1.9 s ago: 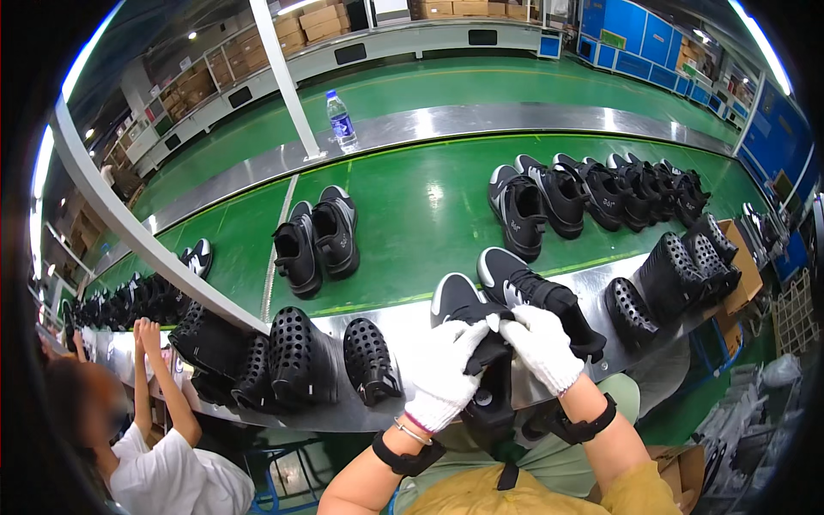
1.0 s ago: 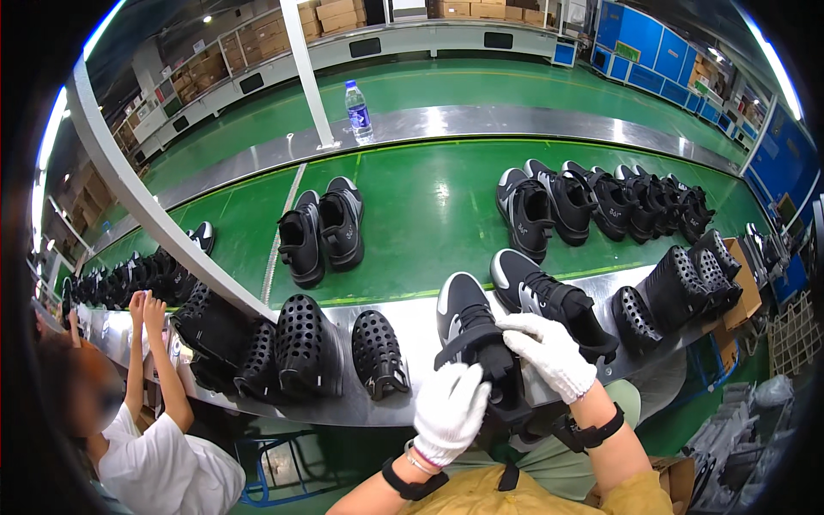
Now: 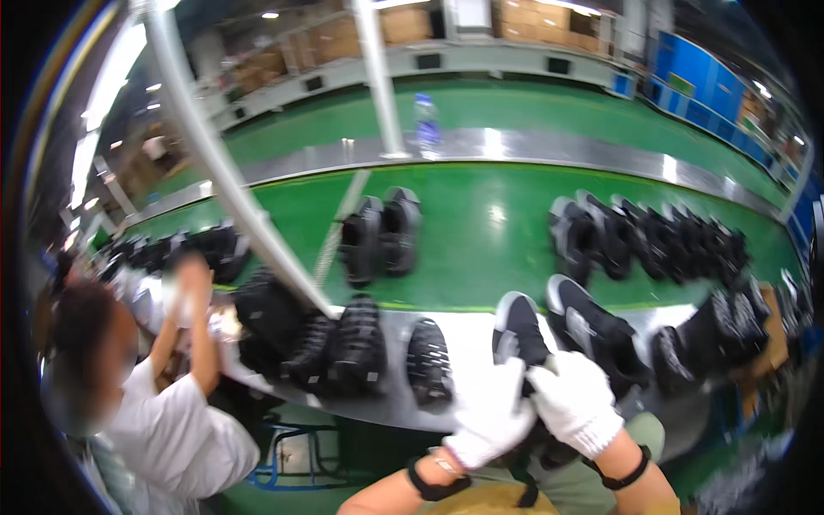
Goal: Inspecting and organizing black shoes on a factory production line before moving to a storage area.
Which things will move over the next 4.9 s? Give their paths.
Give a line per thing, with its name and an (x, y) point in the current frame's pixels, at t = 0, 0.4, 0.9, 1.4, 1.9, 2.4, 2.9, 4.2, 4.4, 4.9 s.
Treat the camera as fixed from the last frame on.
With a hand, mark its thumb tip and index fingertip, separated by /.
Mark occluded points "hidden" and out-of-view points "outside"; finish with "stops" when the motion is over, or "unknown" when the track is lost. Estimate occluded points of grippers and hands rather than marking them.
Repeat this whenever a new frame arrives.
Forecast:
black and grey sneaker: (520, 354) (525, 356) (530, 351) (473, 316) (432, 253) stops
black and grey sneaker: (596, 335) (596, 335) (583, 344) (519, 289) (472, 246) stops
black and grey sneaker: (573, 241) (573, 241) (573, 241) (573, 241) (573, 241) (575, 238) (538, 327) (522, 331) stops
black and grey sneaker: (608, 236) (608, 236) (608, 236) (608, 236) (608, 236) (606, 231) (591, 316) (593, 350) stops
black perforated shoe insert: (673, 358) (673, 358) (673, 358) (673, 358) (673, 358) hidden hidden (675, 358) (669, 356) (689, 345)
left hand: (520, 397)/(511, 362) (532, 382)/(510, 349) (538, 368)/(519, 347) (487, 400)/(471, 375) (501, 421)/(497, 407) (504, 416)/(504, 403) (527, 399)/(515, 371) (579, 426)/(585, 389) (577, 421)/(581, 385) (580, 419)/(581, 380)
right hand: (547, 392)/(541, 378) (582, 396)/(590, 372) (577, 433)/(577, 395) (519, 333)/(516, 313) (555, 264)/(563, 248) (614, 249)/(615, 245) (586, 363)/(588, 348) (698, 386)/(697, 370) (688, 386)/(683, 371) (701, 392)/(700, 380)

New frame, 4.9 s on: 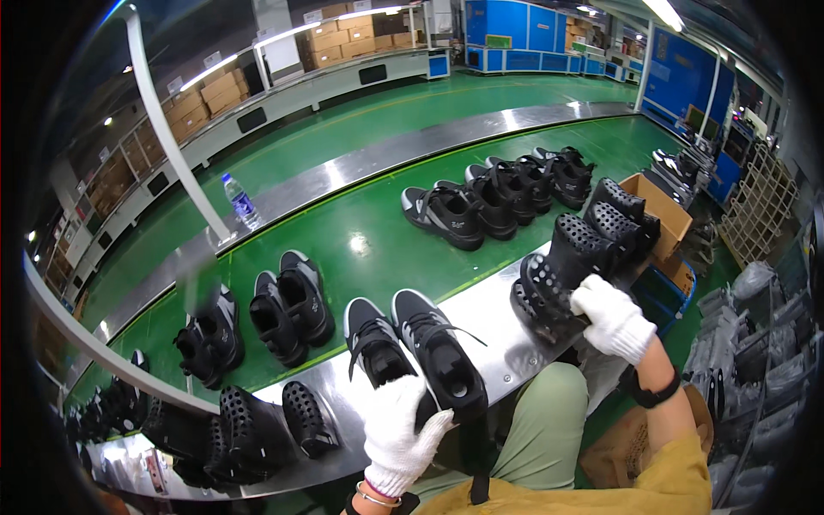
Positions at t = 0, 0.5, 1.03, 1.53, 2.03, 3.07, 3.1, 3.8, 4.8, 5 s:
black and grey sneaker: (380, 353) (373, 355) (373, 355) (373, 355) (373, 355) (373, 355) (373, 355) (373, 355) (347, 383) (341, 383)
black and grey sneaker: (439, 353) (439, 353) (420, 330) (424, 343) (423, 347) (421, 381) (421, 381) (424, 380) (433, 364) (433, 364)
black perforated shoe insert: (550, 286) (430, 382) (513, 344) (505, 370) (478, 357) hidden hidden hidden hidden hidden
left hand: (449, 417)/(423, 384) (425, 367)/(383, 338) (463, 340)/(455, 336) (438, 345)/(434, 344) (444, 346)/(442, 344) (407, 405)/(408, 389) (405, 405)/(407, 388) (410, 401)/(399, 386) (363, 443)/(346, 425) (342, 455)/(305, 446)
right hand: (591, 321)/(580, 313) (456, 424)/(445, 371) (534, 371)/(538, 338) (512, 381)/(504, 360) (470, 376)/(472, 331) (457, 354)/(448, 351) (454, 360)/(445, 357) (452, 402)/(455, 397) (478, 346)/(459, 325) (379, 458)/(356, 434)

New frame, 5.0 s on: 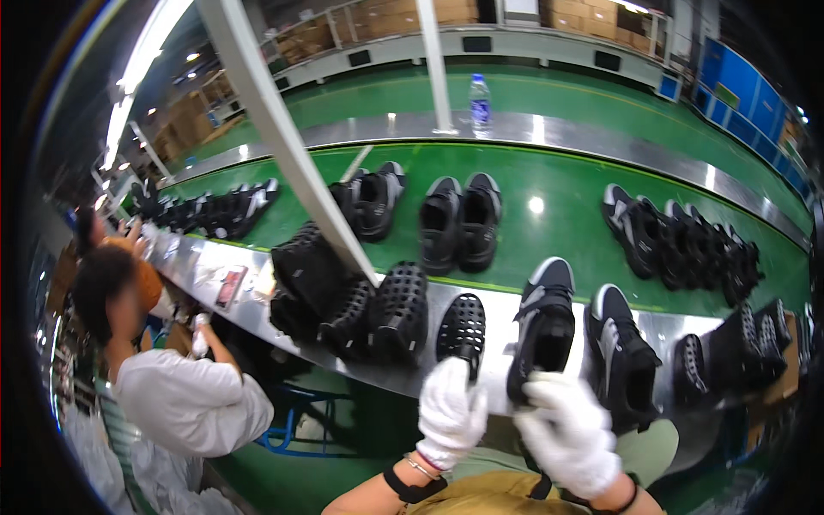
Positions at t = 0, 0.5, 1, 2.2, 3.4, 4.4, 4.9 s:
black and grey sneaker: (543, 330) (543, 330) (543, 330) (548, 328) (552, 336) (551, 355) (556, 357)
black perforated shoe insert: (461, 333) (467, 330) (483, 328) (610, 394) hidden hidden hidden
left hand: (481, 390)/(464, 363) (458, 378)/(446, 349) (460, 381)/(438, 355) (536, 352)/(548, 314) (566, 371)/(573, 349) (522, 380)/(531, 358) (525, 415)/(534, 390)
right hand: (542, 416)/(547, 384) (467, 368)/(475, 350) (491, 388)/(491, 374) (623, 424)/(641, 384) (566, 366)/(581, 344) (577, 354)/(573, 343) (633, 383)/(636, 364)

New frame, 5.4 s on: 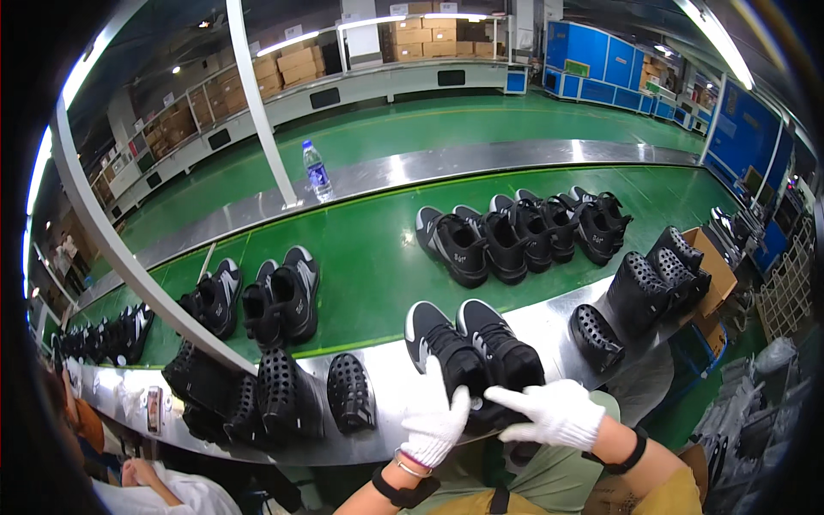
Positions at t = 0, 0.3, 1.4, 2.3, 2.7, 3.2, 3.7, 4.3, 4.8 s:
black and grey sneaker: (445, 357) (413, 340) (329, 293) stops
black and grey sneaker: (500, 350) (453, 313) (367, 279) stops
black and grey sneaker: (452, 246) (452, 246) (449, 297) (459, 347) (460, 347) (460, 349) (447, 340) stops
black and grey sneaker: (500, 243) (500, 243) (491, 288) (524, 351) (524, 351) (524, 351) (524, 351) (510, 354) (493, 326)
black perforated shoe insert: (596, 337) (596, 337) (596, 337) (597, 335) (601, 335) (614, 314) (486, 395) (456, 406) (511, 407)
left hand: (464, 393)/(428, 362) (422, 414)/(393, 392) (434, 422)/(425, 411) (495, 403)/(494, 383) (494, 405)/(486, 377) (497, 406)/(489, 380) (468, 401)/(469, 368) (436, 407)/(436, 380) (502, 397)/(509, 375)
right hand: (509, 435)/(500, 396) (438, 372)/(440, 367) (481, 314)/(488, 304) (620, 354)/(609, 343) (629, 353)/(623, 341) (636, 353)/(630, 341) (541, 437)/(534, 415) (521, 345)/(517, 324) (557, 351)/(550, 343)

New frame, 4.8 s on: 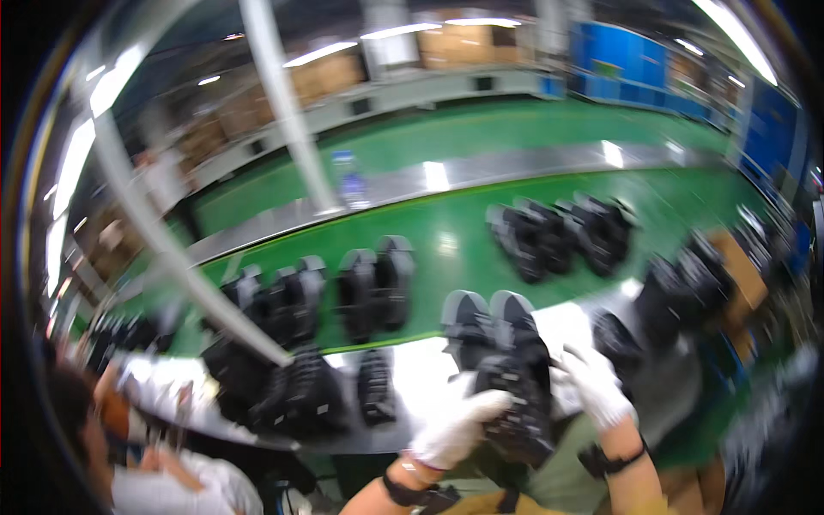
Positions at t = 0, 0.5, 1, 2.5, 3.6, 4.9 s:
black and grey sneaker: (519, 336) (519, 336) (519, 336) (522, 350) (524, 374) (527, 365)
black perforated shoe insert: (512, 408) (535, 363) (534, 373) (525, 409) (547, 383) hidden
left hand: (501, 396)/(512, 376) (530, 355)/(526, 338) (523, 348)/(524, 339) (558, 294)/(551, 304) (530, 358)/(520, 348) (514, 390)/(511, 360)
right hand: (569, 356)/(564, 348) (549, 402)/(570, 346) (537, 424)/(567, 356) (562, 450)/(546, 395) (545, 396)/(568, 366) (537, 398)/(547, 379)

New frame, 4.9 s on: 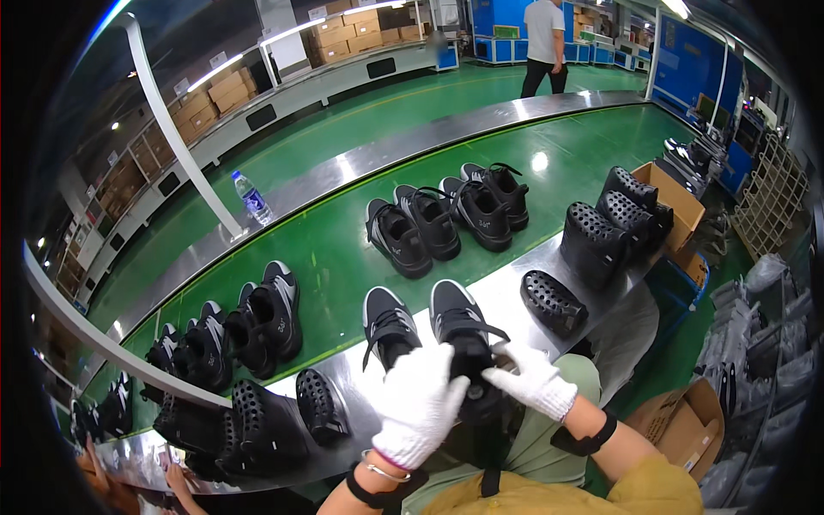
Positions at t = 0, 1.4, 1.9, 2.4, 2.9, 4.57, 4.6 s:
black and grey sneaker: (393, 333) (393, 333) (393, 333) (393, 333) (393, 333) (390, 371) (392, 366)
black and grey sneaker: (463, 346) (457, 347) (455, 330) (432, 333) stops
black perforated shoe insert: (321, 406) (321, 406) (318, 402) (330, 396) (337, 426) hidden hidden
left hand: (455, 377)/(442, 349) (456, 372)/(430, 335) (348, 444)/(314, 425) (339, 448)/(314, 428) (304, 446)/(298, 426) (422, 355)/(415, 353) (426, 356)/(420, 353)
right hand: (484, 377)/(491, 354) (465, 425)/(469, 378) (503, 374)/(489, 354) (338, 431)/(331, 411) (378, 470)/(352, 446) (435, 357)/(442, 335) (428, 345)/(432, 335)

